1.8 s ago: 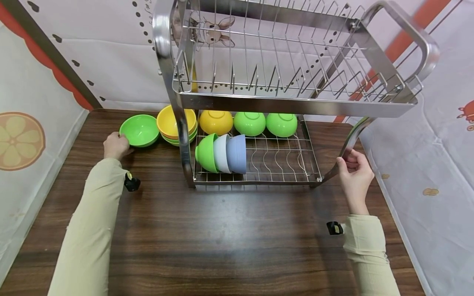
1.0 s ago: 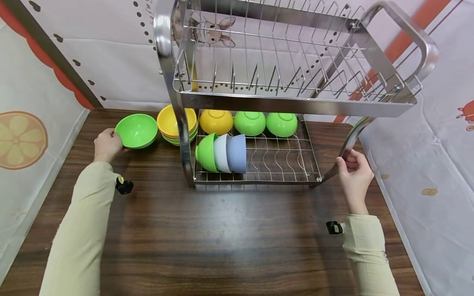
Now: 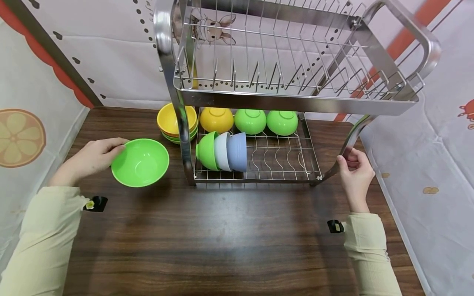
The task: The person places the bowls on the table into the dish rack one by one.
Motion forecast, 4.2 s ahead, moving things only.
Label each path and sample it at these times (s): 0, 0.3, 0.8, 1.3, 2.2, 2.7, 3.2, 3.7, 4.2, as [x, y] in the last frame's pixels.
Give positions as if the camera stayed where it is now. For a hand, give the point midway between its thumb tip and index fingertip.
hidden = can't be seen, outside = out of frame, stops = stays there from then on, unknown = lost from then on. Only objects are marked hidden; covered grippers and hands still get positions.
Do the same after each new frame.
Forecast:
green plastic bowl: [140, 163] [149, 178] [176, 190] [202, 191] [218, 194] [222, 194] [224, 195] [227, 192] [245, 174]
left hand: [124, 144] [136, 156] [164, 168] [185, 172] [202, 176] [206, 176] [208, 176] [210, 172] [187, 149]
right hand: [343, 152] [343, 152] [343, 152] [343, 153] [326, 153] [238, 210] [228, 220] [232, 219] [247, 199]

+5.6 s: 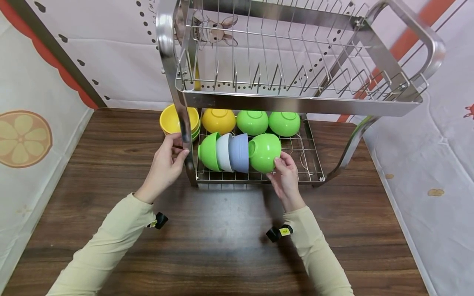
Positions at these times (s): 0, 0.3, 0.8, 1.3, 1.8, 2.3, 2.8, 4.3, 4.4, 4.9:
green plastic bowl: [264, 153] [261, 155] [256, 154] stops
left hand: [182, 143] [182, 143] [182, 144] [182, 144] [182, 144] [182, 144] [182, 144] [163, 103] [162, 103] [162, 108]
right hand: [274, 156] [267, 156] [258, 156] [252, 159] [252, 160] [296, 154] [348, 148] stops

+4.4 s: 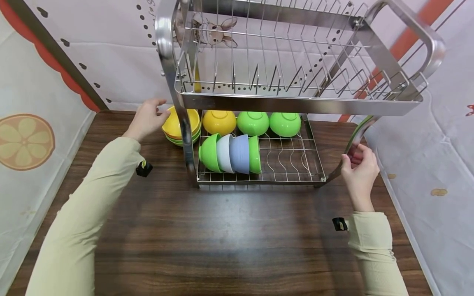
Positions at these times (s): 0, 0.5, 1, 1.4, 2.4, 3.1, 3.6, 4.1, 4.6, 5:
yellow plastic bowl: [179, 122] [179, 122] [180, 122] [180, 121] [179, 120] [157, 126] [151, 151] [152, 178] [178, 202] [200, 209]
left hand: [163, 105] [162, 110] [161, 112] [160, 112] [159, 107] [138, 108] [136, 131] [140, 158] [167, 180] [188, 187]

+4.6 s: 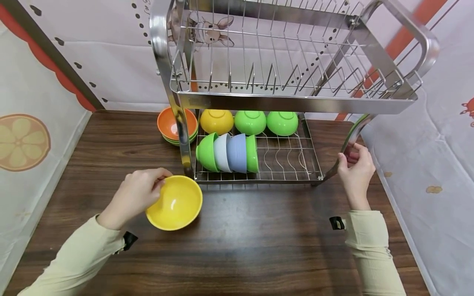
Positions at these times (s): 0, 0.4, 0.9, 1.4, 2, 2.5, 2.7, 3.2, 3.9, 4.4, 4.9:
yellow plastic bowl: [175, 202] [197, 209] [220, 208] [228, 206] [230, 204] [233, 205] [233, 204] [250, 186] [279, 155] [281, 149] [271, 154]
left hand: [163, 180] [185, 187] [206, 187] [215, 185] [218, 183] [222, 183] [223, 182] [182, 156] [180, 148] stops
right hand: [346, 149] [346, 149] [347, 147] [268, 187] [231, 227] [234, 231] [236, 229] [252, 211] [291, 168] [292, 154] [280, 155]

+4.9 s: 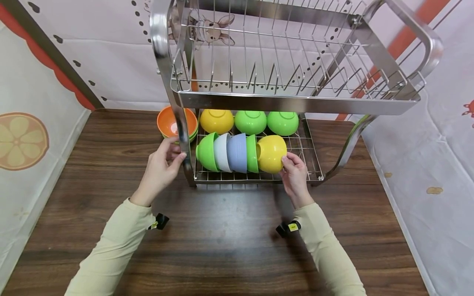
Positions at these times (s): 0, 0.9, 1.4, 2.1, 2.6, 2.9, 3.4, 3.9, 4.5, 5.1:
left hand: [180, 147] [179, 148] [179, 147] [179, 148] [179, 148] [179, 148] [175, 144] [157, 111] [155, 116] [154, 117]
right hand: [280, 155] [268, 157] [273, 157] [355, 148] [343, 151] stops

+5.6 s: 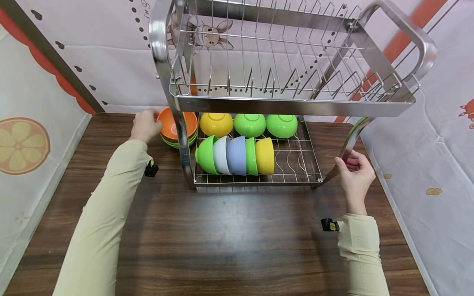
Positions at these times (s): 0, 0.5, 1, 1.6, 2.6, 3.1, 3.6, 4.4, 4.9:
orange plastic bowl: [176, 123] [158, 129] [144, 146] [143, 175] [190, 203] [211, 202] [221, 204] [227, 201] [228, 201]
left hand: [154, 118] [135, 120] [122, 135] [127, 160] [173, 185] [190, 186] [200, 187] [208, 185] [210, 183]
right hand: [341, 154] [342, 154] [342, 154] [341, 154] [341, 154] [342, 154] [323, 157] [231, 227] [231, 227]

